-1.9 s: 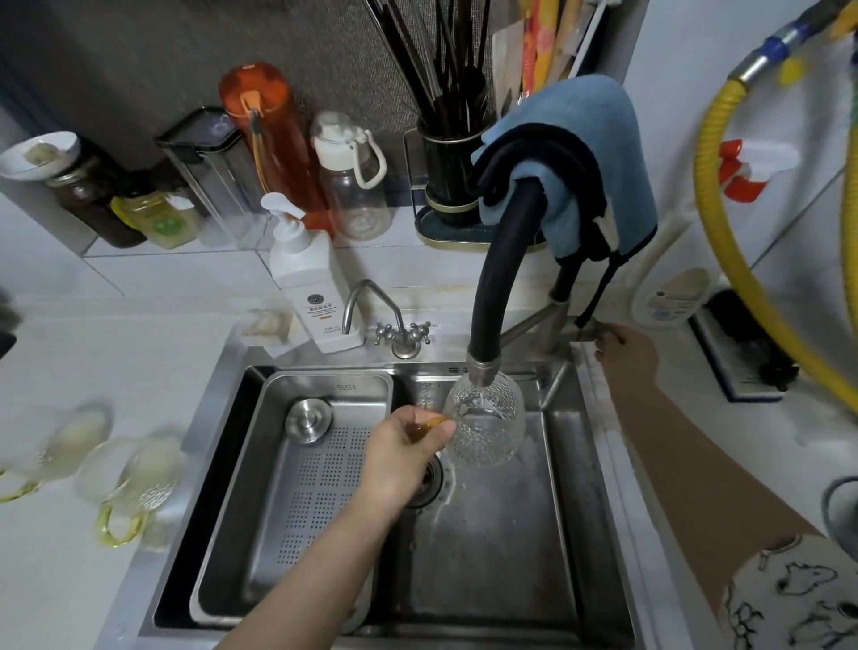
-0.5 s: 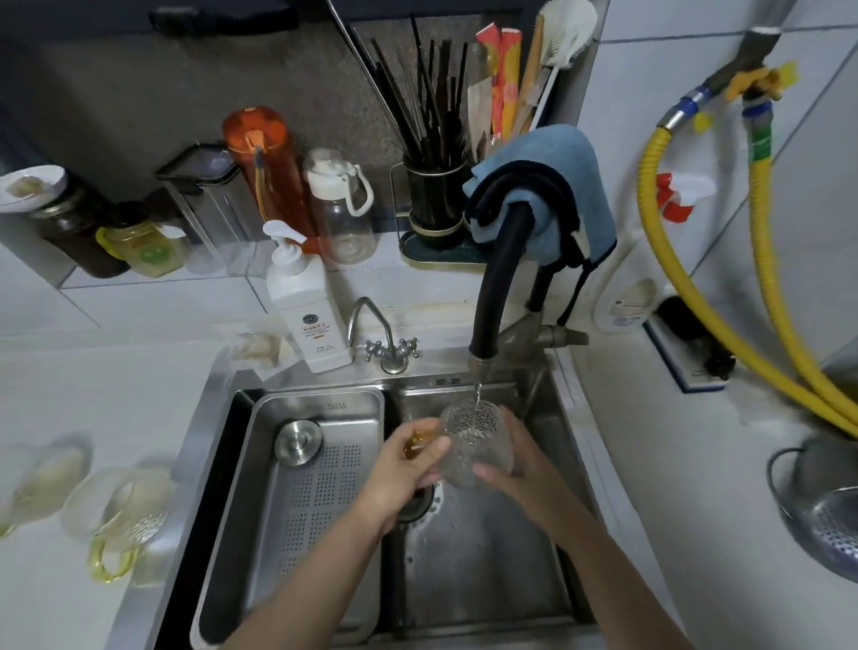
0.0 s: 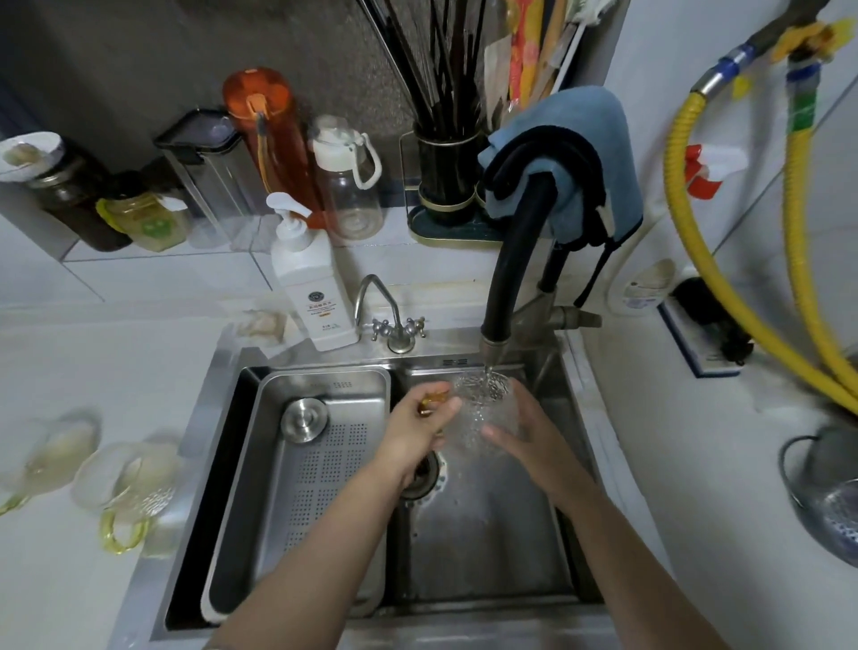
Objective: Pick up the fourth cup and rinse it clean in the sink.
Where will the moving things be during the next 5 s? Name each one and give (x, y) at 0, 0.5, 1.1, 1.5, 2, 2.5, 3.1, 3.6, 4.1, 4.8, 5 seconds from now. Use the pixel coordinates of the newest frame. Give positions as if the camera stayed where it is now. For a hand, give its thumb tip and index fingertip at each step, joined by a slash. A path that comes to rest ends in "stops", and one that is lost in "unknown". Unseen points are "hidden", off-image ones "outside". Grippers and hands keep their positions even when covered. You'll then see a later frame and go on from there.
textured glass cup with yellow handle: (480, 413) (492, 432) (460, 418) (452, 407) (471, 392) (461, 387) (465, 398) (457, 399) (465, 388) (460, 395) (457, 392)
left hand: (459, 401)/(453, 390) (469, 421)/(466, 412) (463, 404)/(423, 378) (480, 397)/(422, 359) (480, 363)/(453, 347) (475, 375)/(439, 344) (466, 370)/(449, 352) (458, 355)/(468, 367) (465, 346)/(471, 364) (424, 362)/(471, 377) (472, 378)/(445, 360)
right hand: (476, 427)/(490, 379) (486, 444)/(501, 405) (464, 400)/(480, 380) (474, 389)/(469, 392) (499, 390)/(484, 391) (471, 370)/(459, 380) (473, 375)/(456, 382) (449, 375)/(428, 375) (452, 387)/(434, 364) (472, 382)/(459, 383) (466, 379)/(451, 380)

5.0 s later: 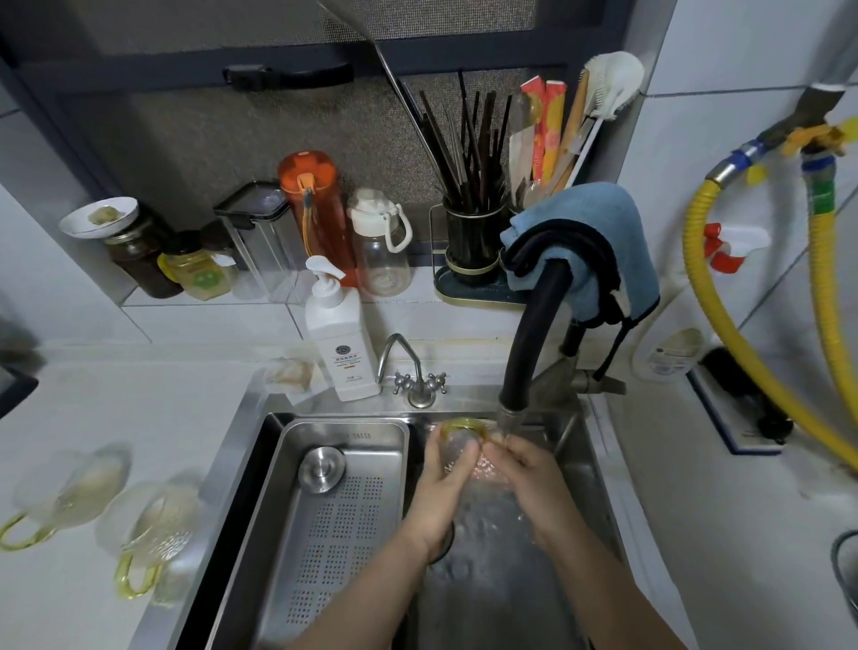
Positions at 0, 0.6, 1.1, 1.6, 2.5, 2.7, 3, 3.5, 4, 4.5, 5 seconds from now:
textured glass cup with yellow handle: (473, 456) (481, 443) (485, 455) (487, 459) (484, 453) (479, 448) (488, 467) (488, 464) (488, 460) (479, 455) (486, 471)
left hand: (489, 443)/(464, 421) (471, 414)/(469, 408) (469, 418)/(482, 443) (473, 425)/(489, 446) (474, 422)/(471, 411) (483, 424)/(468, 398) (485, 430)/(498, 438) (481, 424)/(489, 437) (477, 416)/(487, 437) (465, 409)/(473, 430) (492, 437)/(470, 441)
right hand: (483, 444)/(468, 443) (469, 447)/(462, 462) (459, 478)/(458, 489) (460, 471)/(449, 449) (471, 465)/(460, 463) (483, 444)/(471, 452) (461, 463)/(456, 430) (460, 492)/(457, 427) (475, 486)/(467, 471) (473, 488)/(460, 470) (495, 472)/(498, 432)

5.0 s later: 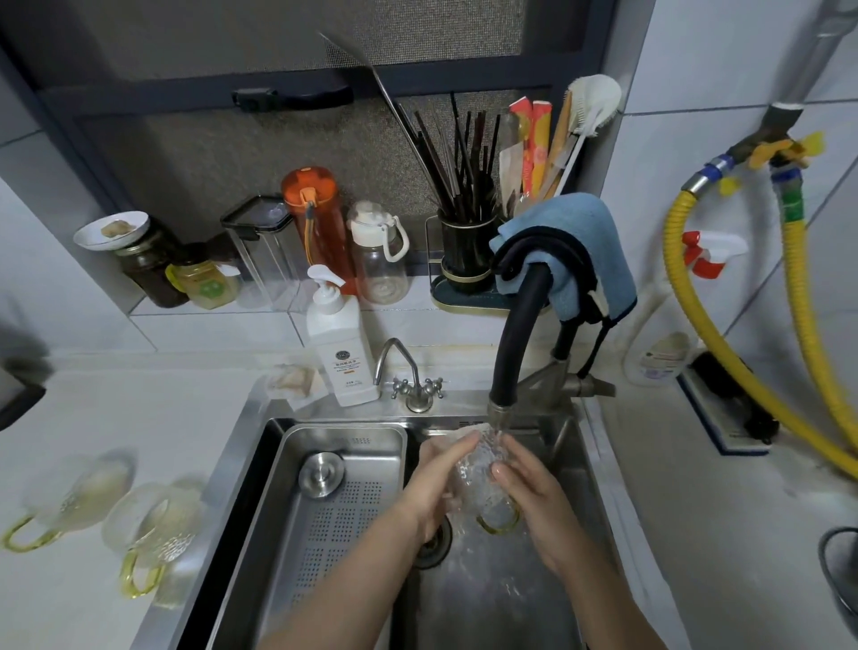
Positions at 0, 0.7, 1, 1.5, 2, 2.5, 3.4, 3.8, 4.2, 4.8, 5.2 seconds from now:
textured glass cup with yellow handle: (480, 469) (480, 463) (458, 468) (497, 483) (497, 475) (495, 487) (475, 501) (473, 503) (480, 470) (513, 465) (508, 467)
left hand: (485, 435)/(465, 442) (495, 415)/(463, 415) (464, 423)/(441, 418) (497, 461)/(475, 468) (496, 497)/(486, 443) (491, 508)/(480, 450) (466, 493)/(460, 460) (468, 483)/(461, 463) (497, 466)/(467, 435) (550, 464)/(505, 431) (544, 457)/(490, 419)
right hand: (488, 468)/(491, 431) (490, 429)/(500, 407) (469, 432)/(468, 415) (515, 489)/(512, 485) (499, 510)/(516, 458) (495, 514)/(508, 470) (487, 513)/(486, 494) (480, 499)/(488, 496) (506, 463)/(485, 472) (573, 445)/(573, 441) (585, 397)/(597, 391)

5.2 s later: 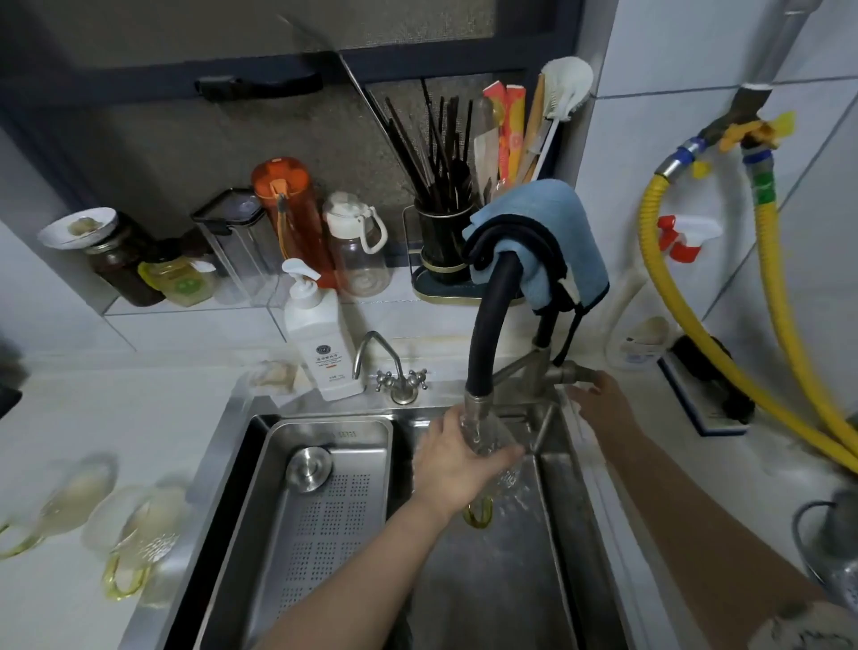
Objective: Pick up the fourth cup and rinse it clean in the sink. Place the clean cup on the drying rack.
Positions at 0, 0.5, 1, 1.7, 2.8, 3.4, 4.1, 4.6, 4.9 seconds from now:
textured glass cup with yellow handle: (488, 456) (471, 471) (445, 513) (243, 557) outside outside outside outside outside
left hand: (522, 445)/(470, 409) (504, 461)/(442, 422) (432, 503)/(418, 477) (189, 582)/(205, 547) outside outside outside outside outside
right hand: (565, 384)/(578, 378) (523, 440)/(523, 422) (449, 523)/(452, 498) (222, 588)/(249, 552) outside outside outside outside outside

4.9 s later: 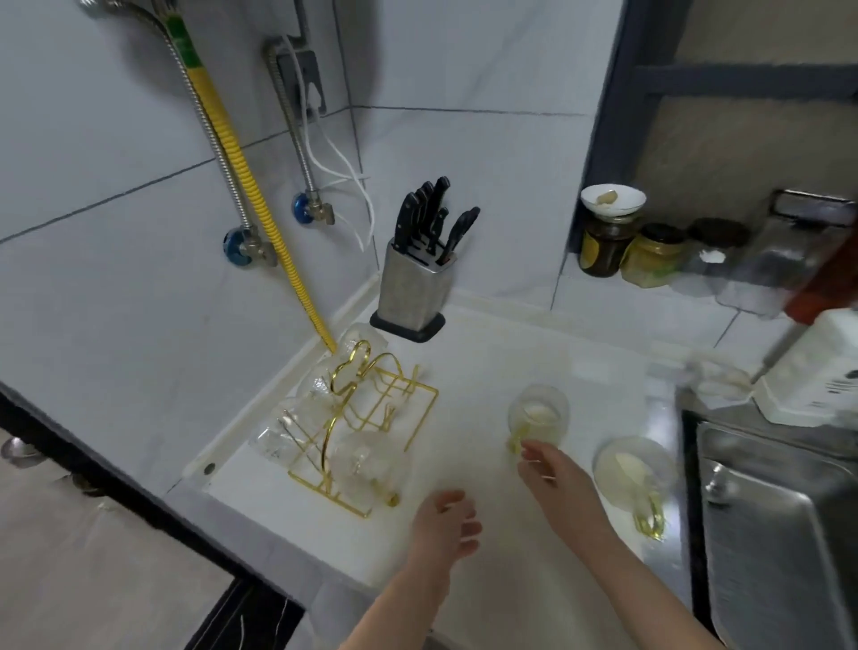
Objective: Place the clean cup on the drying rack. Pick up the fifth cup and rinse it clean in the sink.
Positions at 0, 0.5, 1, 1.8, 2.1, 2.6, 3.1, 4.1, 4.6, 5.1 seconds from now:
textured glass cup with yellow handle: (635, 474) (635, 474) (639, 474) outside outside outside outside outside outside outside
left hand: (469, 503)/(467, 497) (622, 478)/(608, 462) (629, 463)/(611, 450) outside/(841, 534) outside outside outside outside outside outside
right hand: (523, 464)/(518, 442) (679, 501)/(691, 471) (668, 483)/(670, 457) outside outside outside outside outside outside outside

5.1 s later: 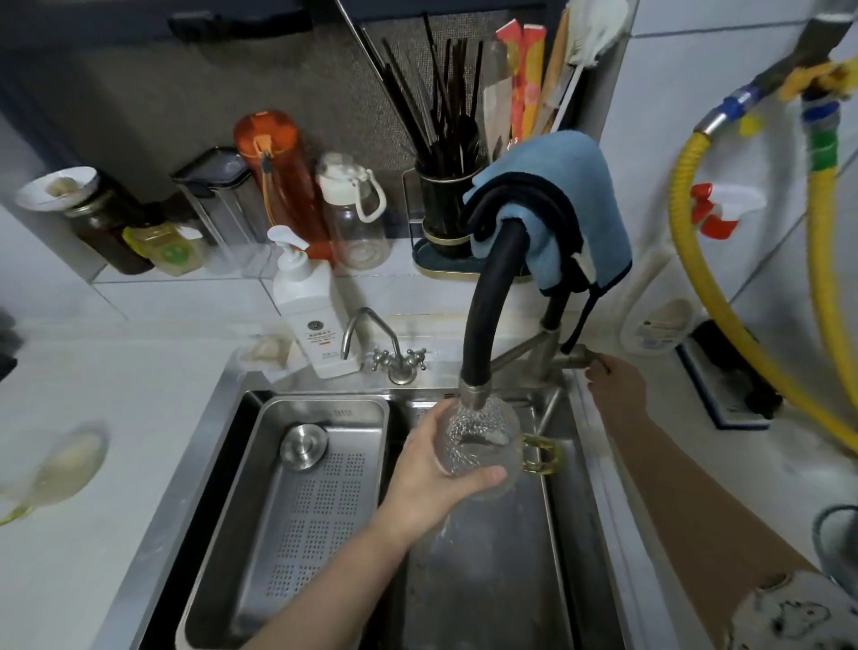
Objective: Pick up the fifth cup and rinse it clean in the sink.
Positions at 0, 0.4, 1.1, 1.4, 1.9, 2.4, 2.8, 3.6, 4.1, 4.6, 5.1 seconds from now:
textured glass cup with yellow handle: (479, 445) (479, 444) (462, 446) (475, 452) (468, 474) (456, 452) (456, 456) (455, 464) (467, 462) (457, 470) (443, 456)
left hand: (512, 477)/(464, 401) (510, 474)/(462, 400) (486, 476)/(445, 406) (487, 476)/(456, 401) (476, 493)/(458, 424) (461, 471)/(440, 403) (458, 470)/(443, 410) (455, 474)/(441, 425) (475, 474)/(456, 416) (459, 484)/(443, 429) (452, 457)/(436, 418)
right hand: (598, 366)/(587, 370) (599, 367)/(588, 365) (531, 394)/(535, 397) (499, 479)/(502, 443) (478, 505)/(496, 459) (467, 481)/(478, 432) (468, 482)/(479, 433) (466, 495)/(476, 458) (472, 488)/(485, 450) (464, 491)/(474, 459) (467, 465)/(474, 450)

